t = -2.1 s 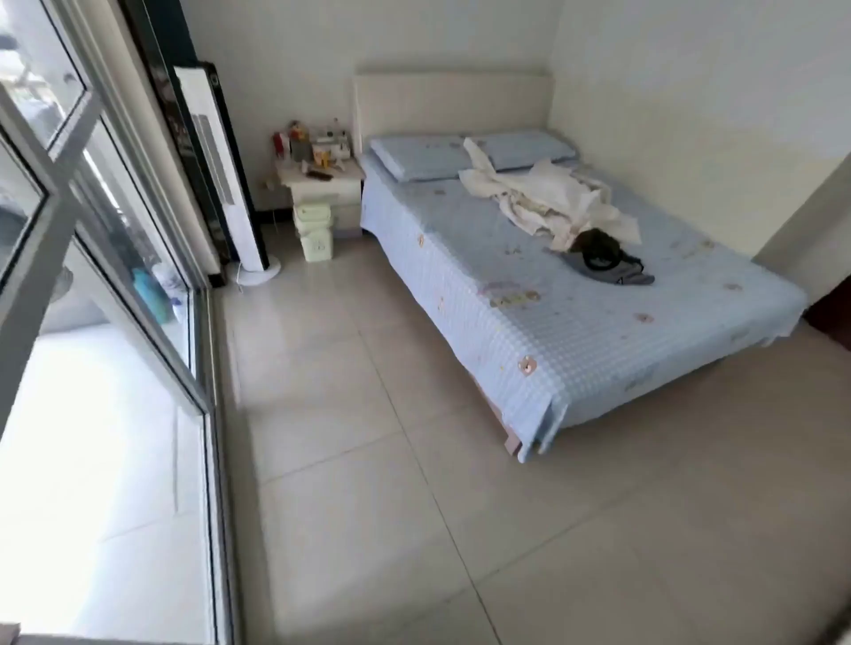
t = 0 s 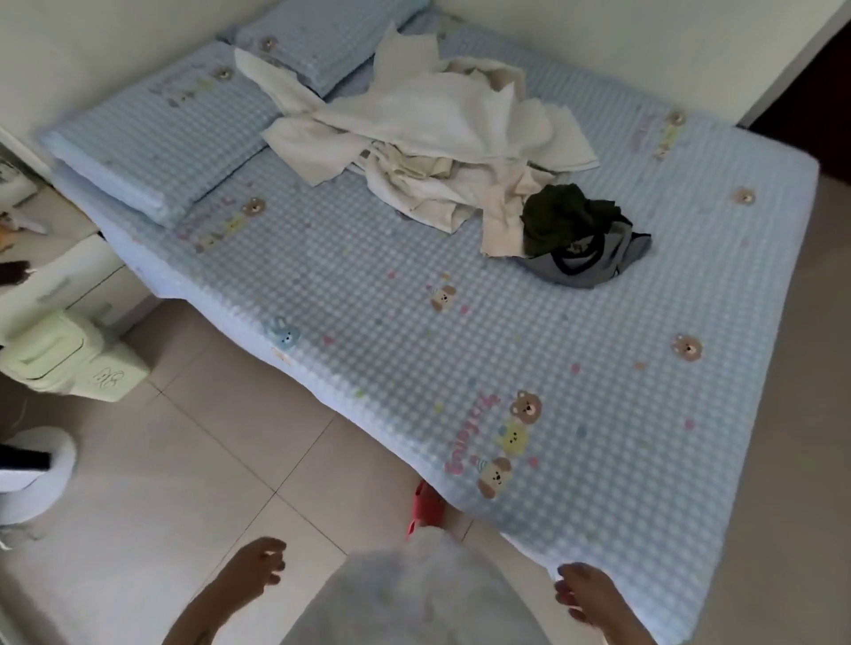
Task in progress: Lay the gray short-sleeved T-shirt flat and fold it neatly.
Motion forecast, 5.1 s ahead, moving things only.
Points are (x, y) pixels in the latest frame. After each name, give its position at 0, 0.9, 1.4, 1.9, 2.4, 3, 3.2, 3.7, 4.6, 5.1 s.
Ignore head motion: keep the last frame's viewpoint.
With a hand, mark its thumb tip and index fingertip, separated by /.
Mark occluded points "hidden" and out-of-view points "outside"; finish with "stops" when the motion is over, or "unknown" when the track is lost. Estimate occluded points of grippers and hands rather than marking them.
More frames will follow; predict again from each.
gray T-shirt with cat print: (596, 258) (596, 258) (599, 256) (591, 267) (563, 275) (531, 296) (532, 302) (517, 328) (525, 319) (510, 336)

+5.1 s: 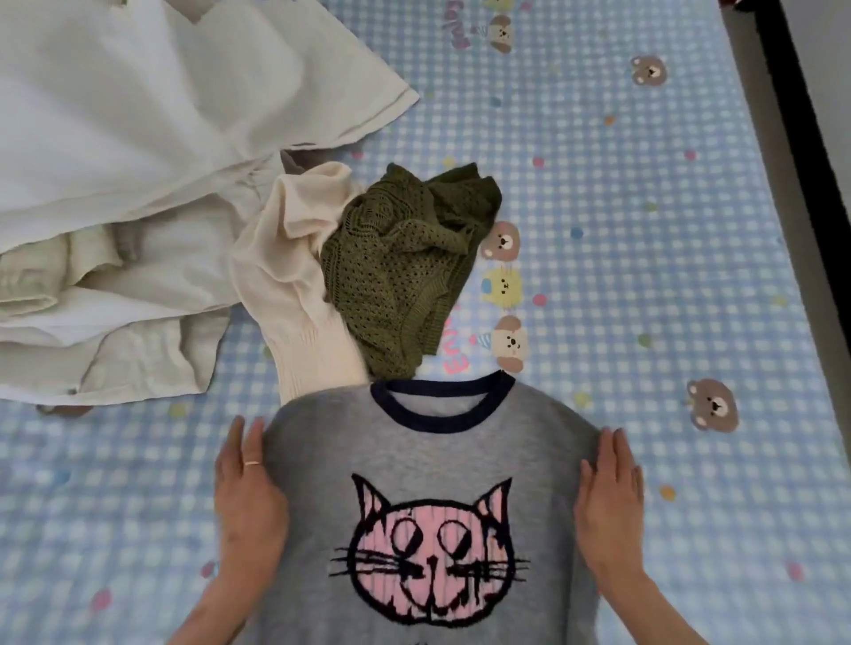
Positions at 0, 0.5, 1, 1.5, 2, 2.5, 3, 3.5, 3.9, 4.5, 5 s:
gray T-shirt with cat print: (428, 539) (420, 526) (470, 524) (469, 535) (450, 520) (398, 526) (443, 533) (439, 583) (433, 630) (441, 610) (436, 577)
left hand: (250, 470)/(256, 420) (535, 456)/(565, 415) (586, 393)/(588, 392) (269, 520)/(268, 482) (320, 521)/(297, 500) (221, 501)/(211, 505) (268, 543)/(262, 508) (326, 573)/(314, 519) outside outside outside/(400, 616)
right hand: (588, 460)/(602, 435) (563, 477)/(569, 457) (627, 476)/(649, 451) (408, 451)/(409, 419) (298, 459)/(321, 443) (244, 429)/(244, 428) (348, 478)/(358, 435) (520, 563)/(540, 521) outside outside outside/(582, 618)

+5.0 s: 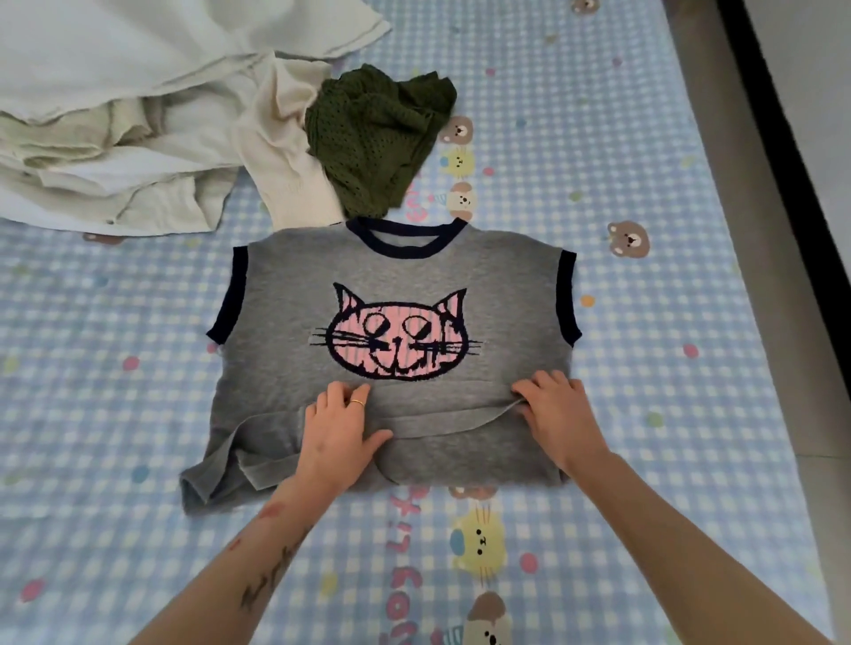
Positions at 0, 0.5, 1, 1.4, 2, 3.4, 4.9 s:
gray T-shirt with cat print: (396, 366) (406, 367) (401, 381) (386, 417) (389, 430) (397, 445) (405, 385)
left hand: (389, 427)/(364, 380) (238, 498)/(227, 426) (211, 524)/(192, 530) (106, 629)/(109, 617) (134, 616)/(111, 629) (174, 564)/(150, 530) (278, 260)/(273, 238)
right hand: (517, 401)/(512, 385) (521, 413)/(528, 395) (589, 493)/(566, 475) (599, 581)/(595, 586) (605, 601)/(599, 600) (600, 553)/(622, 519) (516, 256)/(527, 239)

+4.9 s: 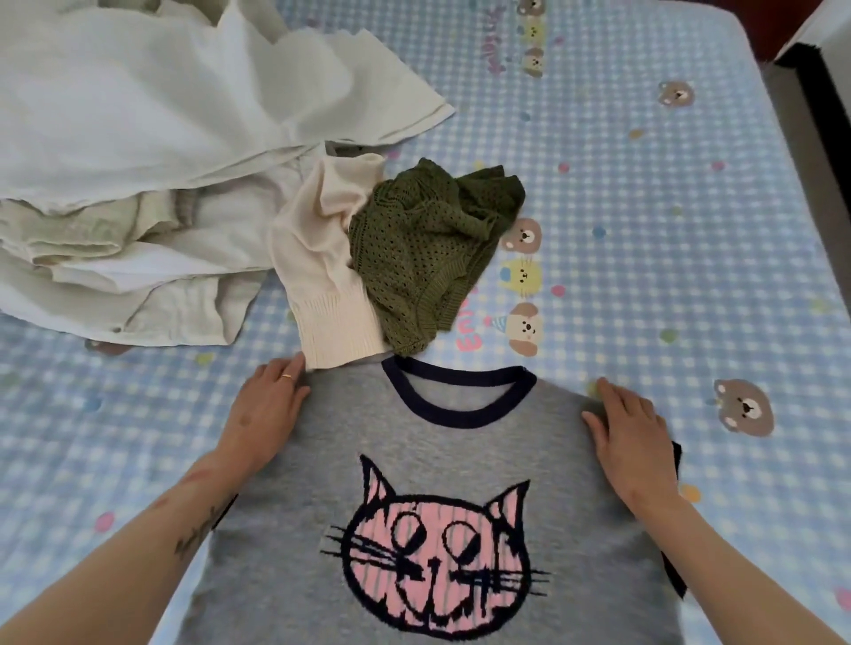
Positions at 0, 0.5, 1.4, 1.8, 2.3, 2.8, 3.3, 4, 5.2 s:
gray T-shirt with cat print: (436, 559) (430, 644) outside outside outside outside outside outside outside
left hand: (299, 387)/(297, 358) (224, 530)/(239, 524) outside outside/(258, 620) outside outside outside outside/(193, 628) outside
right hand: (591, 412)/(605, 387) (658, 567)/(634, 557) outside outside outside outside outside outside outside

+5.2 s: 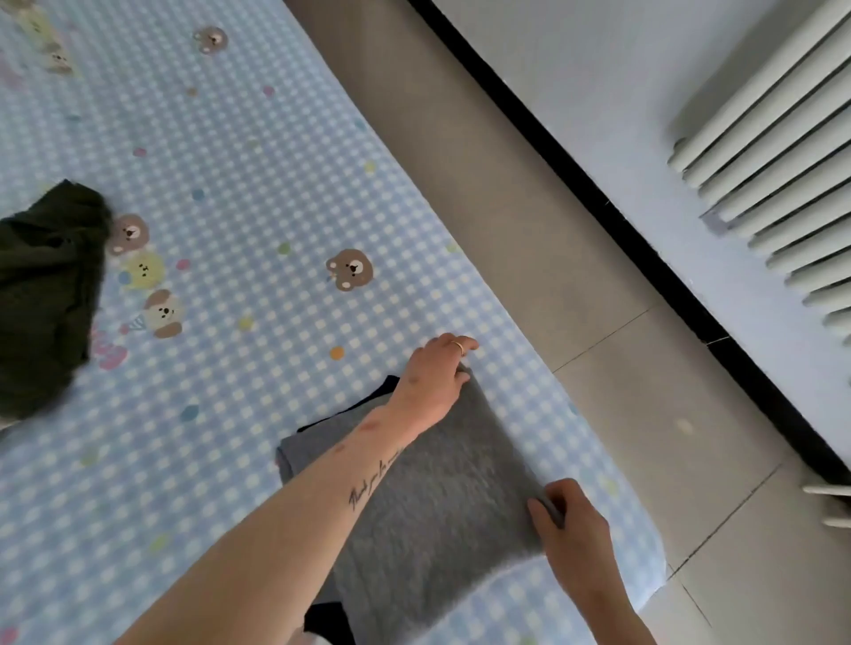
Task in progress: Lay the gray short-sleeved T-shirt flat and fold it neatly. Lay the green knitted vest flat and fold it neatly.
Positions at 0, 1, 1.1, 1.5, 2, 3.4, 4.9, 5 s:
gray T-shirt with cat print: (425, 512) (458, 421) stops
green knitted vest: (47, 303) (47, 303) (47, 303) (2, 293) outside outside outside outside
left hand: (464, 367)/(474, 346) outside outside outside outside outside outside outside
right hand: (537, 503)/(542, 504) (85, 409)/(97, 359) outside/(7, 350) outside outside outside outside/(33, 601) outside

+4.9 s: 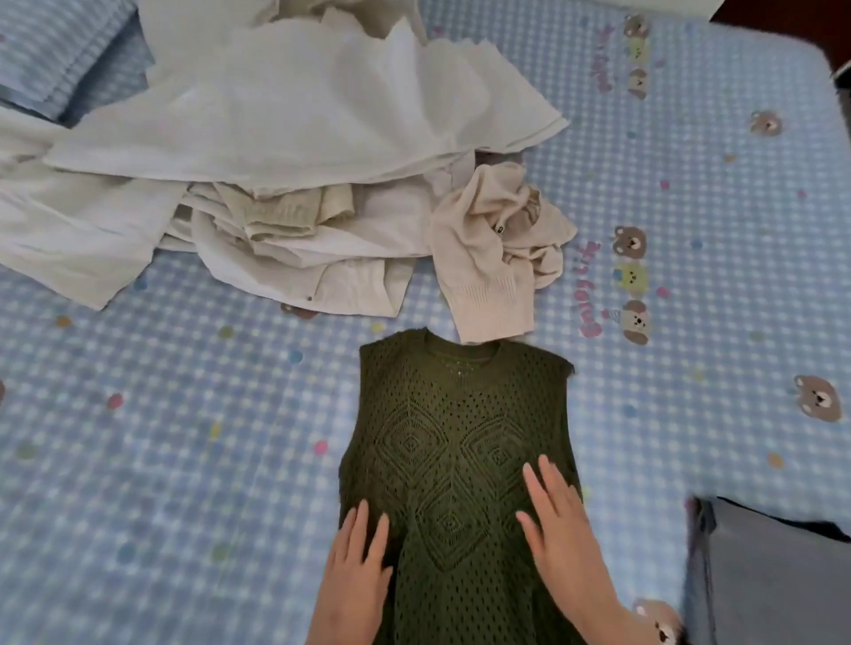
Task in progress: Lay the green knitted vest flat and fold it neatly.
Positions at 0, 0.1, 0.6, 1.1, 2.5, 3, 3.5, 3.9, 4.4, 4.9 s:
green knitted vest: (459, 492) (460, 514) (462, 508) (463, 532) (462, 545) (462, 545) (461, 512) (466, 543) (471, 643) outside
left hand: (404, 585)/(393, 518) outside/(379, 565) outside outside outside (416, 577)/(385, 523) (392, 349)/(382, 327) (379, 432)/(391, 425) outside (451, 625)/(426, 565)
right hand: (520, 505)/(522, 467) (539, 574)/(528, 544) outside/(572, 612) outside/(635, 618) outside (545, 504)/(554, 462) (546, 368)/(554, 346) (562, 434)/(553, 423) outside (490, 629)/(491, 568)

